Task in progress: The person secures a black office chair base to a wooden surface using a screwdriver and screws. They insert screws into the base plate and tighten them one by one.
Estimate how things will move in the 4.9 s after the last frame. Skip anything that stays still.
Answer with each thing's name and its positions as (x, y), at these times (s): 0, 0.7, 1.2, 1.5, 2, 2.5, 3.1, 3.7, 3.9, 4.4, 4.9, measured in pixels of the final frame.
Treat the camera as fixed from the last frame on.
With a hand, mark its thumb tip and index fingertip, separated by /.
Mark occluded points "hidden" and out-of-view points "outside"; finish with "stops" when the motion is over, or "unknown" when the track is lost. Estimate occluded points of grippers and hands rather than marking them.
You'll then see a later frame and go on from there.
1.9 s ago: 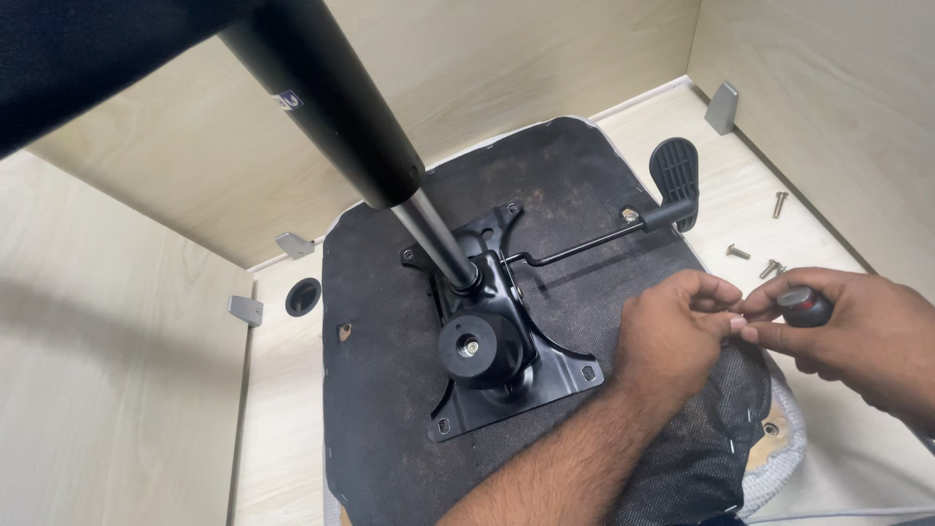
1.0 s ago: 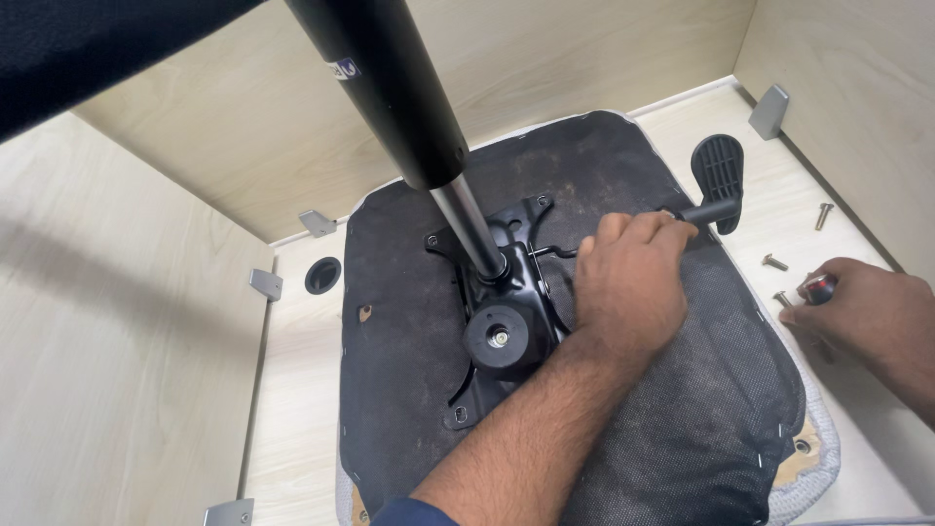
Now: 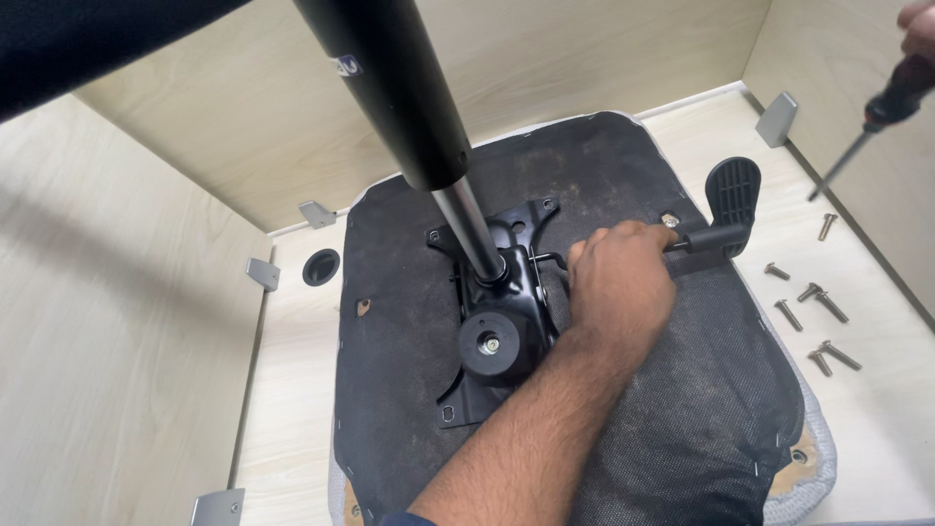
red and black screwdriver: (881, 117) (709, 124) (789, 143) (856, 220) (782, 289) (780, 291) (806, 337) (823, 321) (821, 263) (812, 166) (794, 137)
black chair base with gas cylinder, plate and lever: (500, 289) (490, 274) (495, 288) (497, 294) (445, 282) (401, 283) (407, 273) stops
chair seat with black fabric underside: (567, 324) (567, 324) (567, 324) (567, 324) (579, 334) (564, 332) (554, 327) (577, 323) (577, 315) (606, 305) (606, 305)
left hand: (651, 260)/(664, 239) (684, 155)/(667, 130) (456, 142)/(350, 143) (491, 130)/(395, 87) (400, 111)/(326, 72) (335, 136)/(234, 82) (335, 331)/(330, 343) (377, 347)/(356, 328) (365, 337)/(336, 314) (624, 249)/(647, 228) (723, 218)/(723, 205)
right hand: (870, 92)/(895, 35) (710, 92)/(726, 18) (790, 99)/(813, 56) (767, 135)/(821, 75) (682, 248)/(700, 188) (691, 261)/(719, 220) (702, 304)/(735, 310) (723, 302)/(751, 304) (749, 251)/(787, 211) (831, 122)/(829, 109) (802, 102)/(813, 67)

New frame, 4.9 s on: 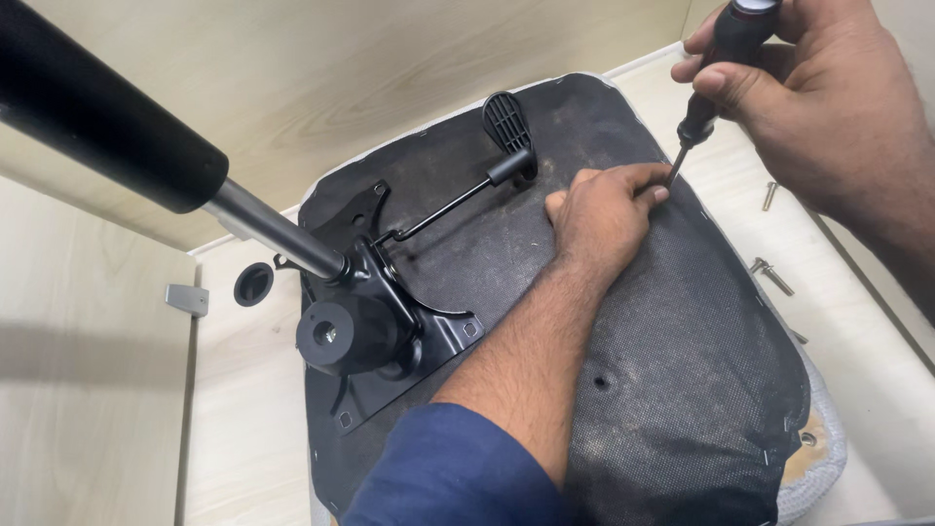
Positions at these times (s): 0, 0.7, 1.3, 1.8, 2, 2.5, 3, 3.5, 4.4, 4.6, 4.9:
red and black screwdriver: (704, 105) (693, 104) (686, 103) (695, 104) (694, 105) (688, 91) (708, 94) (680, 92) (685, 87) (687, 89) (704, 87)
left hand: (664, 195)/(667, 180) (669, 195)/(664, 181) (672, 201)/(667, 186) (646, 190)/(674, 172) (667, 185)/(677, 173) (678, 182)/(671, 173) stops
right hand: (707, 65)/(713, 24) (685, 61)/(711, 18) (708, 47)/(692, 33) (725, 43)/(713, 55) (692, 71)/(706, 41) (666, 147)/(687, 93) (683, 156)/(681, 138) (740, 95)/(728, 77) (756, 80)/(763, 45) (739, 86)/(750, 46) (707, 89)/(725, 34)

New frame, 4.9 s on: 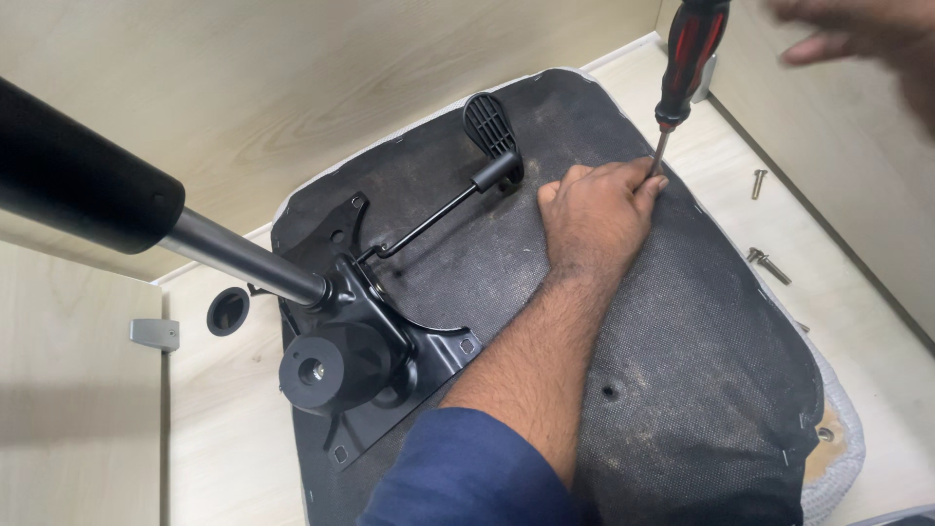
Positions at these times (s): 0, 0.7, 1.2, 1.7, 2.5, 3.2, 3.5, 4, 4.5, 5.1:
red and black screwdriver: (681, 85) (689, 89) (693, 93) (697, 89) (684, 91) (667, 104) (678, 96) (671, 102) (690, 91) (668, 98)
right hand: (690, 88)/(704, 32) (670, 124)/(694, 73) (657, 163)/(662, 148) (671, 158)/(663, 132) (668, 159)/(655, 134) (655, 165)/(639, 157) (662, 159)/(643, 140) (660, 166)/(649, 149) (642, 163)/(653, 141) (660, 164)/(642, 151)

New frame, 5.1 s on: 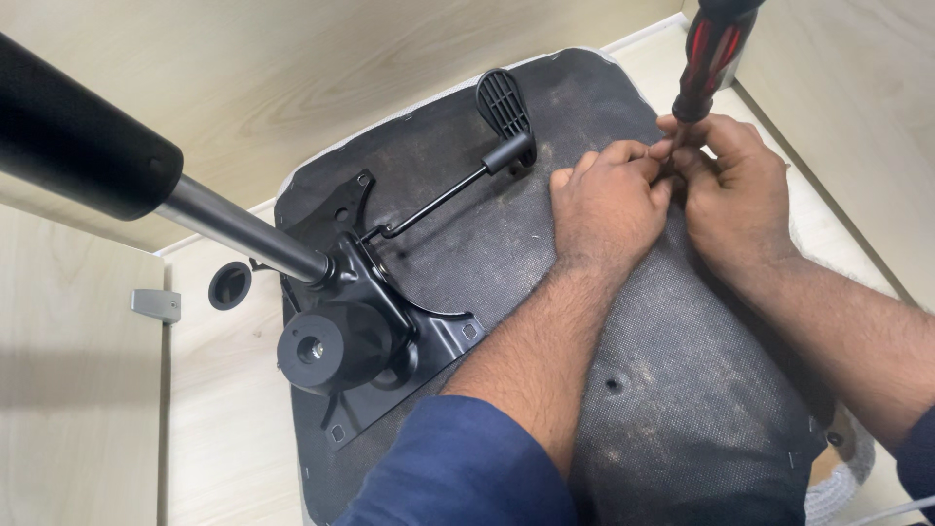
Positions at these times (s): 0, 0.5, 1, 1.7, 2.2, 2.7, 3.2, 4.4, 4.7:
red and black screwdriver: (700, 82) (726, 83) (707, 80) (688, 85) (694, 72) (695, 79) (706, 76) (721, 71) (722, 80)
right hand: (686, 151)/(667, 137) (677, 148)/(670, 128) (684, 151)/(672, 120) (673, 148)/(659, 146) (676, 145)/(665, 125) (675, 145)/(657, 139) (687, 145)/(667, 124) (689, 144)/(671, 114) (674, 152)/(667, 129)

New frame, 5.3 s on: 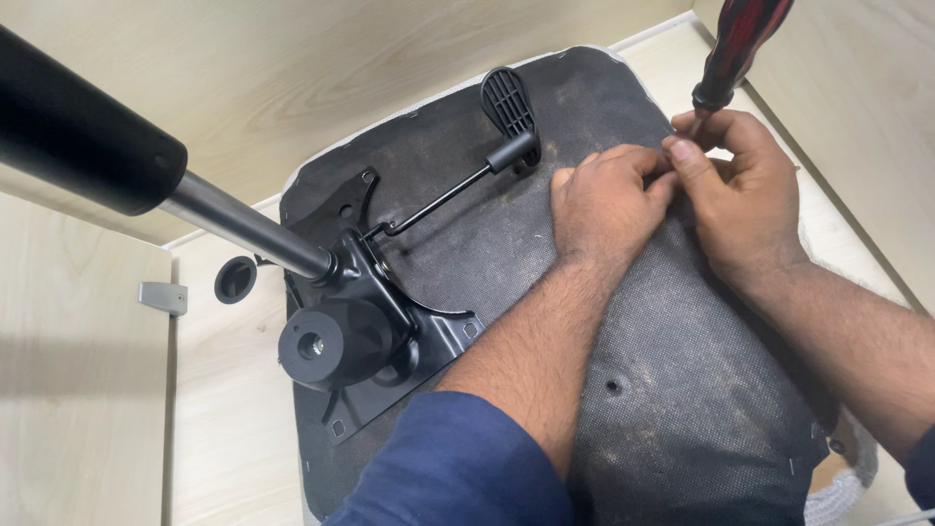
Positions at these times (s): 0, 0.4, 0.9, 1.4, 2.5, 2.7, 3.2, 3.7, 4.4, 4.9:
left hand: (673, 179)/(663, 172) (674, 182)/(668, 174) (676, 181)/(664, 171) (679, 187)/(671, 165) (675, 187)/(661, 172) (677, 185)/(672, 165) (671, 185)/(655, 165) (674, 173)/(670, 168) (674, 176)/(673, 171) (677, 181)/(674, 155)

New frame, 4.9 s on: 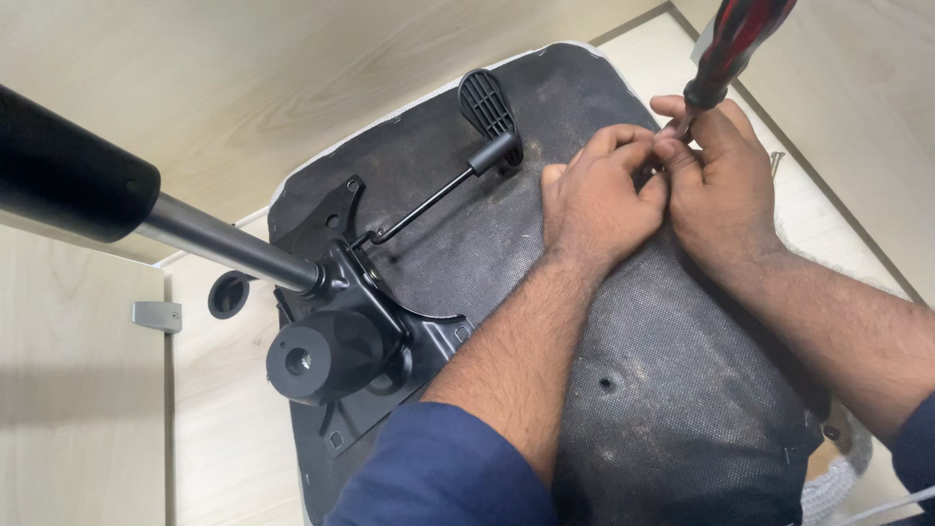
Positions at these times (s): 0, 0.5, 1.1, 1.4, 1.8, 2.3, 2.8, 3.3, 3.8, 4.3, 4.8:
red and black screwdriver: (714, 73) (708, 72) (662, 64) (692, 60) (723, 86) (708, 74) (707, 73) (684, 94) (694, 85) (681, 75) (710, 62)
left hand: (659, 177)/(656, 151) (654, 179)/(645, 156) (648, 175)/(635, 162) (650, 169)/(649, 152) (649, 175)/(640, 162) (650, 176)/(641, 168) (649, 170)/(649, 156) (643, 174)/(655, 151) (646, 174)/(646, 164) stops
right hand: (668, 138)/(657, 107) (666, 139)/(656, 114) (659, 142)/(647, 126) (662, 140)/(661, 123) (658, 144)/(653, 134) (658, 141)/(649, 117) (659, 144)/(650, 118) (653, 152)/(646, 115) (657, 148)/(649, 103) (651, 144)/(647, 126) (653, 137)/(656, 126)

